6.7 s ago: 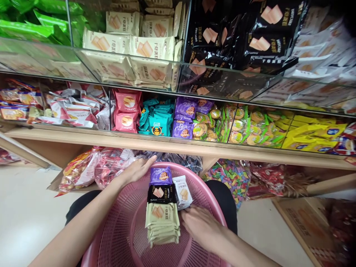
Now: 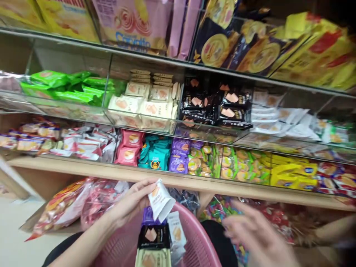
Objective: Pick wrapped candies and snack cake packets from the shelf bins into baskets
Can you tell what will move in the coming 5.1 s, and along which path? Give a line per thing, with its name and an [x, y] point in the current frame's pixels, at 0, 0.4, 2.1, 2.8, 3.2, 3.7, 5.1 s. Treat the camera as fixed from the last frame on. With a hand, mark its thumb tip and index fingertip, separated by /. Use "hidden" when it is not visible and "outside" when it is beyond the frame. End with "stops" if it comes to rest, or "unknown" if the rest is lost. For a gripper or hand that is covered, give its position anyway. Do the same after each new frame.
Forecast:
white snack cake packet: [160, 200] [169, 202] [180, 227] [176, 223] [174, 219] [176, 221] [179, 229]
pink plastic basket: [159, 256] [159, 256] outside outside outside outside outside
left hand: [157, 187]/[161, 182] [161, 191]/[162, 183] [151, 194]/[145, 209] unknown
right hand: [232, 227]/[231, 205] [167, 214]/[177, 194] [175, 221]/[173, 209] [172, 230]/[175, 202] [176, 225]/[175, 197] [171, 226]/[178, 199] [187, 254]/[176, 217]

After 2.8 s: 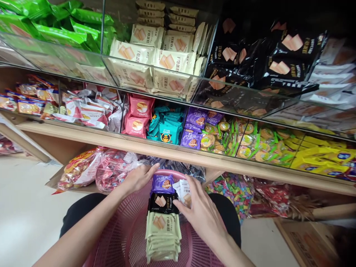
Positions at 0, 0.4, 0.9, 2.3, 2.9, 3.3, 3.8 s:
pink plastic basket: [161, 234] [160, 233] [157, 236] [159, 244] [160, 242] stops
right hand: [181, 198]/[184, 175] [184, 194]/[184, 170] [181, 195]/[187, 172] [194, 218]/[185, 188] [192, 211]/[183, 185] [182, 188]/[191, 162] [176, 182]/[183, 157]

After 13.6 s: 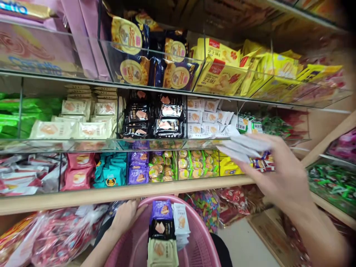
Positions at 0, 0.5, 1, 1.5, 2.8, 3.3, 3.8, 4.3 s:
stack of white snack cake packets: [244, 147] [203, 222] [199, 257] [230, 198] [204, 241] outside outside outside
pink plastic basket: [161, 245] [157, 252] [156, 263] [165, 231] outside stops
left hand: [145, 204]/[139, 202] [146, 205]/[139, 211] [145, 208]/[139, 205] [140, 210]/[141, 201] [201, 235]/[206, 209] outside/[206, 251] outside outside/[194, 238]
right hand: [238, 159]/[244, 137] [204, 224]/[204, 207] [203, 253]/[199, 236] [231, 197]/[226, 182] [206, 230]/[195, 229] [206, 261]/[195, 255] outside outside

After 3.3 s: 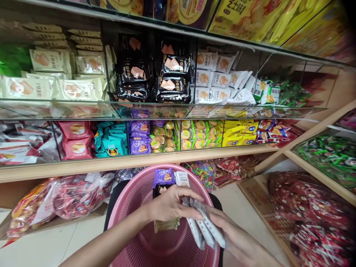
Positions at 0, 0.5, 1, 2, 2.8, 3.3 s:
stack of white snack cake packets: [204, 223] [198, 230] [200, 230] [190, 216] [185, 212] [185, 212]
left hand: [206, 221]/[207, 205] [210, 245]/[207, 224] [196, 238]/[195, 196] [134, 194]/[140, 186] [139, 198]/[146, 190] [146, 203]/[153, 193]
right hand: [207, 212]/[196, 208] [195, 260]/[185, 223] [195, 244]/[192, 228] [191, 227]/[191, 220] [186, 226]/[189, 216] [185, 225]/[191, 207]

